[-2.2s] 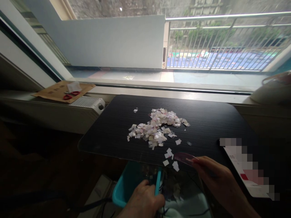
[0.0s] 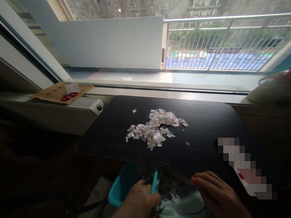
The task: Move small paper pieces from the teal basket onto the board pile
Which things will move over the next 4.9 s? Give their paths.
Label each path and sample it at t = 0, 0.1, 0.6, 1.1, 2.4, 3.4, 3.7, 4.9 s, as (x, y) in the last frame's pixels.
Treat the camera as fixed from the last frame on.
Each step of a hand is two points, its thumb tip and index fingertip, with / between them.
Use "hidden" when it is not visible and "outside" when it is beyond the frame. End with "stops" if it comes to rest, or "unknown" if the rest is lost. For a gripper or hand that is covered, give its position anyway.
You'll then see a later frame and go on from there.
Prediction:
teal two-compartment basket: (154, 190) (157, 190) (176, 190) (176, 191) (148, 182) (148, 184) stops
translucent pink plastic scraper: (184, 179) (189, 175) (181, 159) (178, 164) (180, 138) (183, 143) (185, 141) (178, 149)
left hand: outside/(155, 211) outside/(159, 212) (178, 213)/(174, 210) outside/(174, 208) (149, 206)/(149, 199) (150, 205)/(148, 202) (151, 205)/(148, 202) (148, 208)/(147, 202)
right hand: (200, 186)/(192, 182) (203, 179)/(196, 174) (194, 164)/(188, 160) (189, 174)/(181, 170) (187, 144)/(183, 142) (191, 150)/(187, 147) (192, 149)/(188, 146) (187, 155)/(181, 153)

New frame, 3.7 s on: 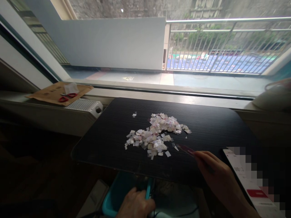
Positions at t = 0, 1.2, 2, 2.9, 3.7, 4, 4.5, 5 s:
translucent pink plastic scraper: (189, 151) (182, 160) (186, 158) (180, 173) (171, 154) (173, 161) (172, 160) (178, 163)
left hand: outside/(147, 217) outside/(147, 217) outside outside outside outside outside outside
right hand: (197, 161)/(192, 157) (191, 168)/(185, 165) (193, 165)/(188, 163) (192, 182)/(185, 179) (180, 159)/(174, 157) (181, 165)/(175, 163) (183, 166)/(176, 165) (187, 169)/(181, 167)

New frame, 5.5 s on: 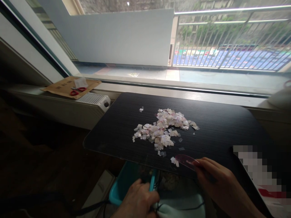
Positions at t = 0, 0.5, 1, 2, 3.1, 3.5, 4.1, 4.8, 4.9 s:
teal two-compartment basket: (151, 190) (151, 191) (152, 192) (168, 191) (168, 192) (167, 191) (150, 188) stops
translucent pink plastic scraper: (187, 162) (188, 162) (188, 171) (170, 162) (171, 168) (173, 164) (180, 152) (180, 155) (181, 150)
left hand: (151, 214)/(155, 211) outside/(156, 213) (152, 217)/(157, 212) (168, 216)/(166, 213) (168, 217)/(166, 215) (167, 217)/(166, 215) (150, 211)/(151, 207) (149, 210)/(152, 205) (149, 209)/(153, 205)
right hand: (198, 168)/(193, 168) (199, 172)/(193, 170) (199, 180)/(192, 177) (182, 167)/(175, 164) (182, 176)/(174, 174) (185, 171)/(177, 169) (188, 159)/(182, 155) (189, 161)/(183, 158) (190, 158)/(184, 154)

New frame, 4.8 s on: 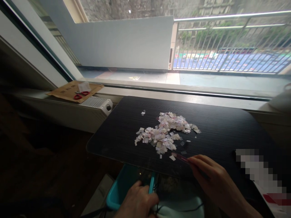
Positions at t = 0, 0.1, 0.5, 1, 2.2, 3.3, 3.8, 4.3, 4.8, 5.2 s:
translucent pink plastic scraper: (182, 159) (183, 154) (193, 151) (220, 157) (183, 173) (194, 160) (187, 160) (186, 154) (192, 164) (190, 166)
right hand: (192, 165)/(185, 162) (193, 162)/(186, 158) (204, 162)/(199, 157) (231, 170)/(226, 164) (194, 180)/(186, 177) (203, 169)/(198, 167) (198, 168)/(192, 167) (195, 161)/(189, 159) (203, 172)/(198, 171) (200, 173)/(194, 172)

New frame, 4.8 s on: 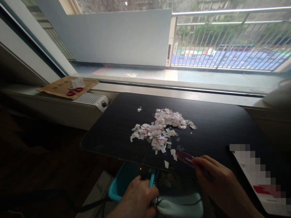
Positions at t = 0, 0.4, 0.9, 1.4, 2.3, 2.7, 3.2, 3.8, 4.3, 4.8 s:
translucent pink plastic scraper: (187, 159) (184, 161) (185, 164) (179, 167) (188, 165) (194, 173) (171, 158) (183, 152) (182, 152) (180, 150)
right hand: (197, 166)/(192, 165) (194, 167)/(188, 167) (194, 171)/(189, 172) (189, 173)/(184, 177) (200, 174)/(194, 174) (206, 184)/(201, 186) (182, 165)/(176, 164) (190, 159)/(186, 157) (189, 160)/(185, 158) (187, 156)/(184, 154)

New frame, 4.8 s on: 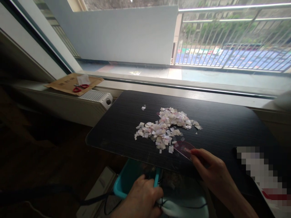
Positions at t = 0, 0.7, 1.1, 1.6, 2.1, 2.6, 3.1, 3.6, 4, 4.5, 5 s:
translucent pink plastic scraper: (185, 150) (192, 150) (193, 155) (187, 159) (192, 163) (178, 168) (179, 165) (184, 174) (178, 171) (169, 161) (177, 154)
left hand: (156, 212)/(158, 206) (154, 211)/(158, 205) (154, 208)/(159, 204) (155, 208)/(159, 204) (154, 208)/(158, 206) (154, 208)/(159, 204) (153, 208)/(158, 204) (154, 207)/(159, 202) (152, 207)/(158, 202) (155, 209)/(158, 202) (156, 207)/(158, 204)
right hand: (192, 156)/(188, 154) (201, 158)/(197, 156) (203, 163)/(198, 161) (198, 168)/(192, 167) (204, 174)/(199, 172) (191, 173)/(183, 173) (192, 174)/(184, 171) (198, 183)/(190, 179) (191, 181)/(182, 178) (181, 166)/(174, 167) (187, 163)/(182, 162)

